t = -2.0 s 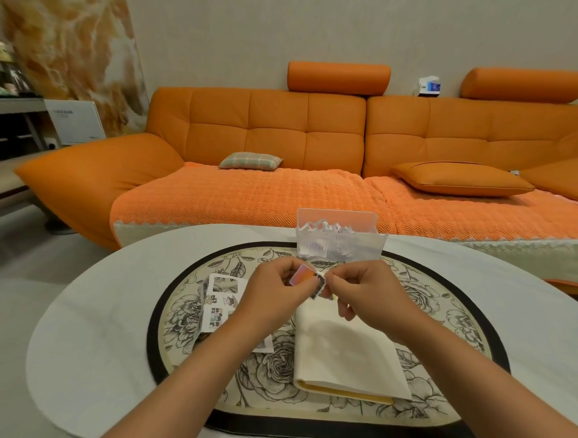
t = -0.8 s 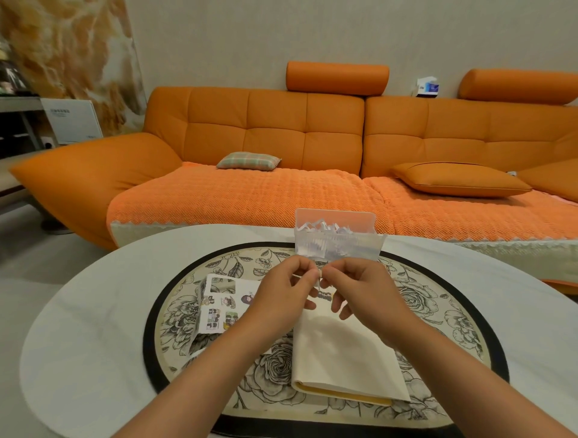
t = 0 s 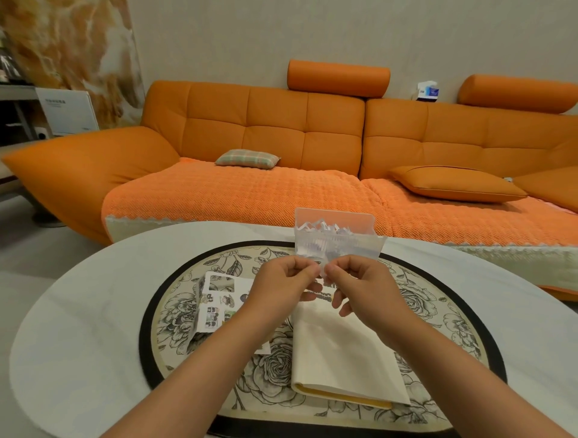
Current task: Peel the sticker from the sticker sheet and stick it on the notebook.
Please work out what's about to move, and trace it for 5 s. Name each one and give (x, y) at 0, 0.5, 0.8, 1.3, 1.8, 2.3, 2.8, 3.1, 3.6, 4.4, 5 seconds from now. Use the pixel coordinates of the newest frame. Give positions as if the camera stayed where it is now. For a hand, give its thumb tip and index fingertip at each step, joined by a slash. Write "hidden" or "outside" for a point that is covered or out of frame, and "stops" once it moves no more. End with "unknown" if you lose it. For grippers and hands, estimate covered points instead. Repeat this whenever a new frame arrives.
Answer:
pink and orange sticker: (320, 272) (278, 245) (280, 241) (322, 258) (347, 278) (347, 259) (323, 307) (317, 309) (316, 310) (318, 313) (313, 317)
left hand: (315, 267)/(320, 269) (271, 242)/(275, 246) (278, 240)/(280, 244) (312, 271)/(312, 262) (332, 276)/(335, 278) (331, 263)/(338, 264) (316, 318)/(325, 278) (312, 314)/(320, 278) (318, 302)/(318, 270) (316, 335)/(322, 309) (314, 343)/(311, 328)
right hand: (328, 267)/(323, 276) (340, 215)/(335, 221) (326, 215)/(324, 221) (334, 252)/(331, 263) (350, 263)/(351, 277) (354, 255)/(352, 268) (322, 301)/(336, 322) (315, 300)/(329, 322) (310, 301)/(330, 323) (322, 327)/(315, 312) (317, 340)/(320, 344)

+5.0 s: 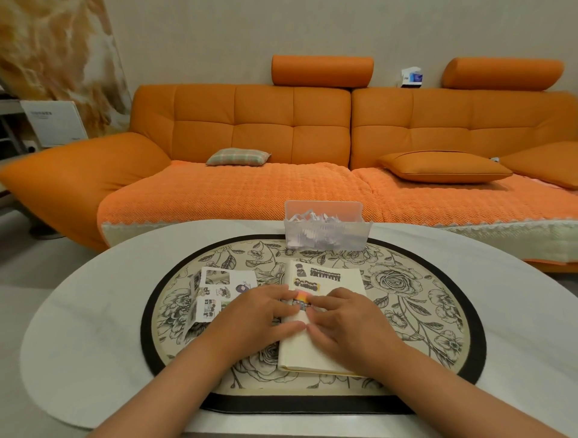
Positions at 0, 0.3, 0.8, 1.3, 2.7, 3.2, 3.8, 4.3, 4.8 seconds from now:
white sticker sheet: (223, 294) (223, 294) (223, 294) (223, 294) (220, 287) (205, 285) (202, 267) (204, 259) (204, 252)
left hand: (303, 324)/(302, 311) (303, 315)/(309, 286) (303, 317)/(301, 301) (304, 320)/(301, 297) (228, 297)/(228, 325) (204, 287)/(215, 290) (205, 269)/(218, 274) (211, 265)/(222, 275) (208, 262)/(219, 274)
right hand: (307, 321)/(311, 325) (308, 321)/(305, 297) (309, 315)/(304, 288) (311, 323)/(306, 314) (247, 293)/(248, 288) (218, 295)/(216, 291) (214, 271)/(210, 277) (223, 270)/(219, 278) (216, 265)/(217, 273)

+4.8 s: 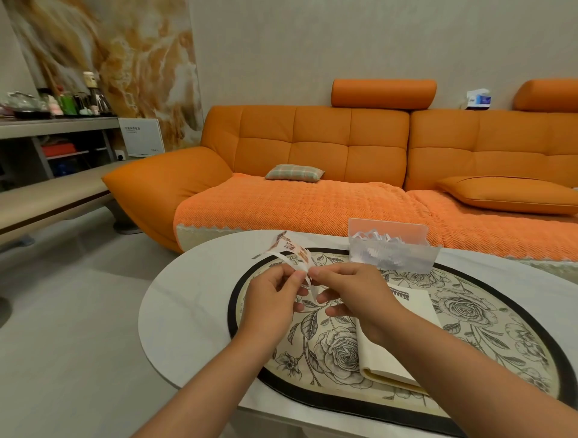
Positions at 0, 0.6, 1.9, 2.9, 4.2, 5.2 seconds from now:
white sticker sheet: (294, 258) (293, 258) (300, 263) (295, 264) (303, 271) (319, 306)
left hand: (299, 267)/(308, 279) (299, 268)/(308, 279) (298, 266)/(309, 270) (295, 271)/(310, 263) (304, 268)/(310, 266) (293, 271)/(304, 276)
right hand: (309, 271)/(308, 278) (309, 272)/(308, 278) (328, 268)/(320, 280) (304, 279)/(311, 280) (303, 276)/(305, 261) (308, 251)/(309, 261)

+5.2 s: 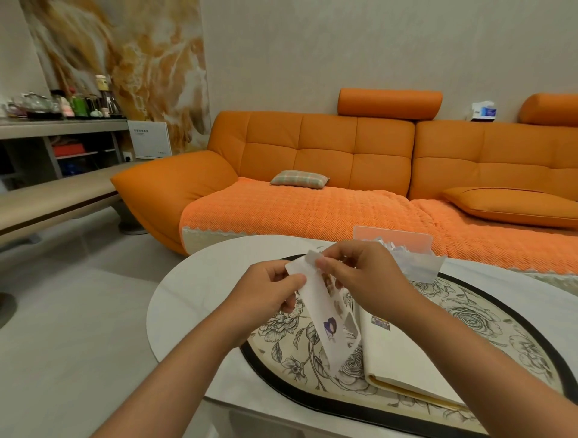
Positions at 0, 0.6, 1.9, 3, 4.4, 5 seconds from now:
white sticker sheet: (325, 312) (312, 305) (311, 296) stops
small gray sticker: (312, 259) (322, 248) (401, 289) (403, 311) (408, 313) (413, 315)
left hand: (301, 276)/(312, 281) (287, 274)/(280, 259) (379, 289)/(377, 279) (388, 310)/(396, 298) (406, 326)/(412, 321) (416, 322)/(402, 301)
right hand: (317, 257)/(318, 266) (328, 247)/(325, 246) (405, 282)/(406, 295) (398, 306)/(406, 316) (418, 333)/(415, 331) (422, 333)/(408, 316)

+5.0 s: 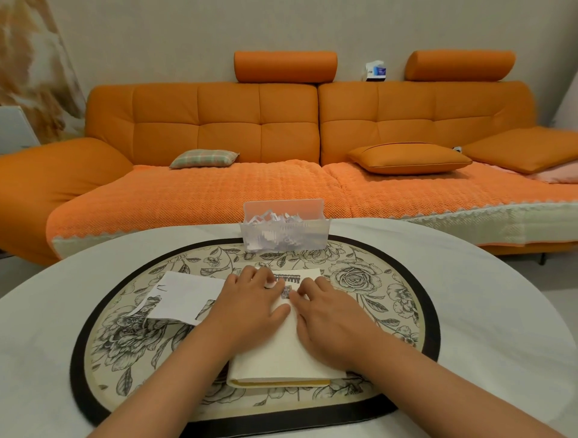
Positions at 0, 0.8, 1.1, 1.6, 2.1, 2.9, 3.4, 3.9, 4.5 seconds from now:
white sticker sheet: (184, 297) (184, 297) (184, 302) (177, 290) (204, 315) (224, 310) (208, 310) (204, 331) (206, 291)
left hand: (287, 301)/(287, 277) (217, 301)/(232, 268) (177, 338)/(200, 297) (129, 271)/(124, 252) (170, 276)/(182, 259) (203, 284)/(199, 258) (209, 296)/(213, 261) (201, 305)/(207, 272) (161, 247)/(167, 239)
right hand: (295, 311)/(290, 293) (249, 295)/(241, 276) (197, 341)/(193, 287) (195, 287)/(192, 279) (218, 286)/(205, 281) (229, 279)/(234, 273) (214, 282)/(208, 240) (207, 306)/(197, 279) (220, 265)/(221, 270)

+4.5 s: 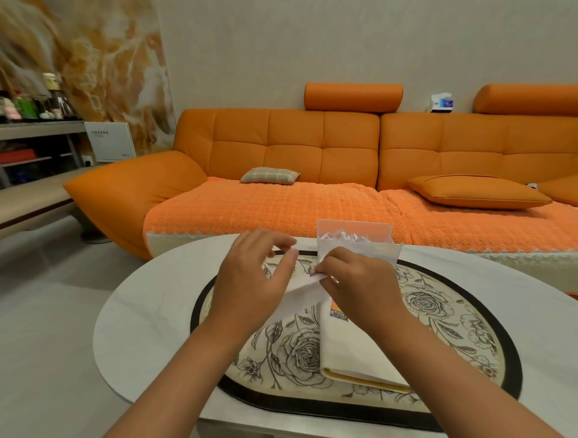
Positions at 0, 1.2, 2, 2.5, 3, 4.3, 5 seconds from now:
white sticker sheet: (299, 291) (286, 253) (293, 256) (297, 257) (278, 257) (302, 295) (289, 300)
left hand: (293, 248)/(296, 242) (293, 269)/(304, 274) (291, 267)/(307, 268) (294, 269)/(306, 279) (293, 266)/(301, 269) (314, 289)/(303, 276) (288, 254)/(290, 262)
right hand: (321, 270)/(320, 275) (303, 268)/(303, 270) (301, 269)/(301, 271) (308, 268)/(308, 276) (301, 267)/(299, 270) (307, 266)/(311, 275) (295, 270)/(295, 272)

